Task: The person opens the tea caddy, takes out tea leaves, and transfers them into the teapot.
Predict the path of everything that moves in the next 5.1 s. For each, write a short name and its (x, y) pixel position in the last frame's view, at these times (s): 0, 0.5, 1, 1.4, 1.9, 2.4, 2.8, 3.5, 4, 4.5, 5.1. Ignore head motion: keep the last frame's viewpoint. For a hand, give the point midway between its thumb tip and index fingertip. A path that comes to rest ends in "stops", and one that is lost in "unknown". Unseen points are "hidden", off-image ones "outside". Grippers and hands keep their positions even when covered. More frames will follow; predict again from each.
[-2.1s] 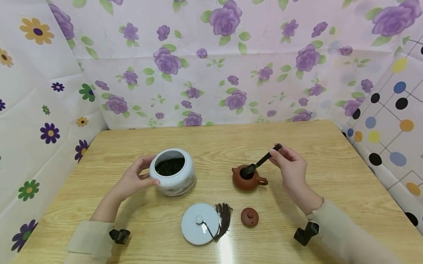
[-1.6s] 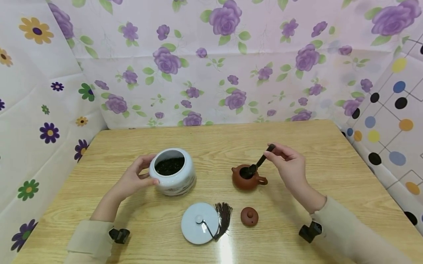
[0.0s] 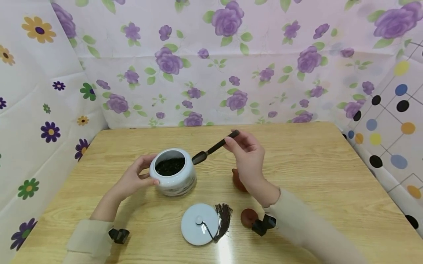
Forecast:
dark wooden tea scoop: (215, 147) (191, 150) (185, 156) (183, 154) (185, 155) (185, 157) (183, 158) (184, 157) (186, 157) (190, 155) (202, 155)
right hand: (225, 134) (197, 139) (183, 147) (178, 152) (183, 150) (185, 149) (187, 149) (191, 147) (195, 144) (202, 142) (214, 142)

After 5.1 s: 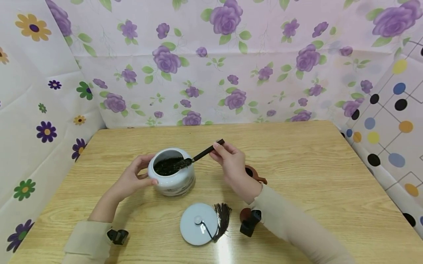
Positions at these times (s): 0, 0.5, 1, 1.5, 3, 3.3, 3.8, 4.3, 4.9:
dark wooden tea scoop: (201, 155) (213, 157) (227, 157) (238, 159) (265, 165) (262, 163) (255, 165) (256, 165) (266, 160)
right hand: (213, 142) (225, 144) (239, 146) (251, 149) (273, 153) (266, 152) (255, 159) (258, 158) (271, 146)

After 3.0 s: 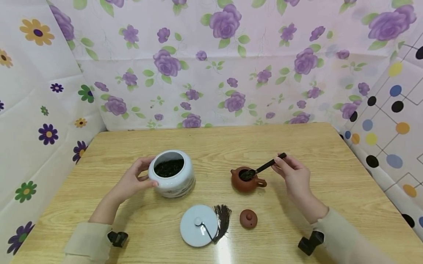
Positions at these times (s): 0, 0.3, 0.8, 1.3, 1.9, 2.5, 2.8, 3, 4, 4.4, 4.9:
dark wooden tea scoop: (264, 166) (261, 164) (254, 166) (255, 165) (265, 160) (279, 170) (282, 178) (283, 183) (288, 193) stops
right hand: (272, 155) (265, 153) (254, 160) (257, 159) (270, 148) (284, 153) (284, 161) (284, 165) (287, 174) stops

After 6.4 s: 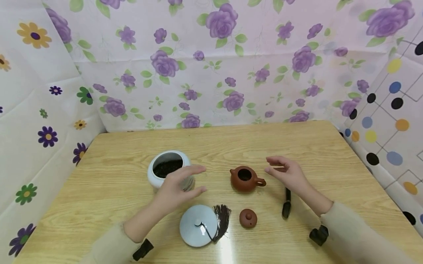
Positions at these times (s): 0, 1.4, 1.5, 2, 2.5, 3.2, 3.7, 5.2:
small brown clay teapot lid: (248, 219) (248, 219) (248, 219) (248, 218) (248, 219) (240, 206) (233, 182) (243, 175)
left hand: (204, 179) (249, 217) (249, 218) (249, 214) (249, 214) (241, 202) (236, 180) (244, 169)
right hand: (262, 162) (244, 175) stops

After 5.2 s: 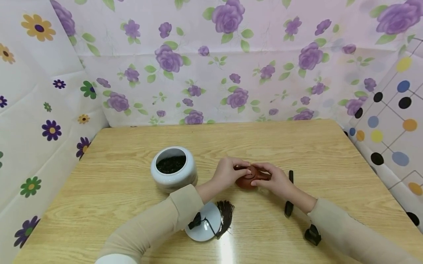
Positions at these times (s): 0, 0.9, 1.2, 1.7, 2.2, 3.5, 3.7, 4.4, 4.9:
pale blue tea caddy lid with tassel: (202, 221) (202, 221) (202, 221) (202, 221) (202, 221) (202, 222) (202, 221) (206, 200) (203, 182)
left hand: (248, 167) (242, 166) (230, 161) (205, 156) (182, 156) (164, 164) stops
right hand: (249, 172) (248, 170) (245, 164) (227, 176) (210, 193) (198, 217) (198, 216) (204, 193) (200, 176)

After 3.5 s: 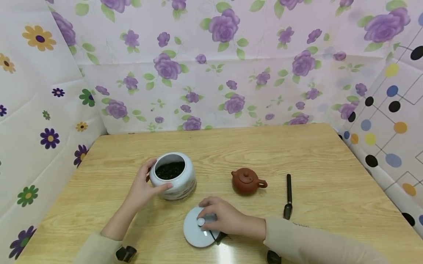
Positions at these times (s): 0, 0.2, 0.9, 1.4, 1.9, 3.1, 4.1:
pale blue tea caddy lid with tassel: (202, 227) (202, 226) (206, 204) (202, 186) (187, 172) (167, 164) (169, 165)
right hand: (198, 222) (198, 221) (203, 198) (199, 180) (184, 167) (164, 159) (177, 160)

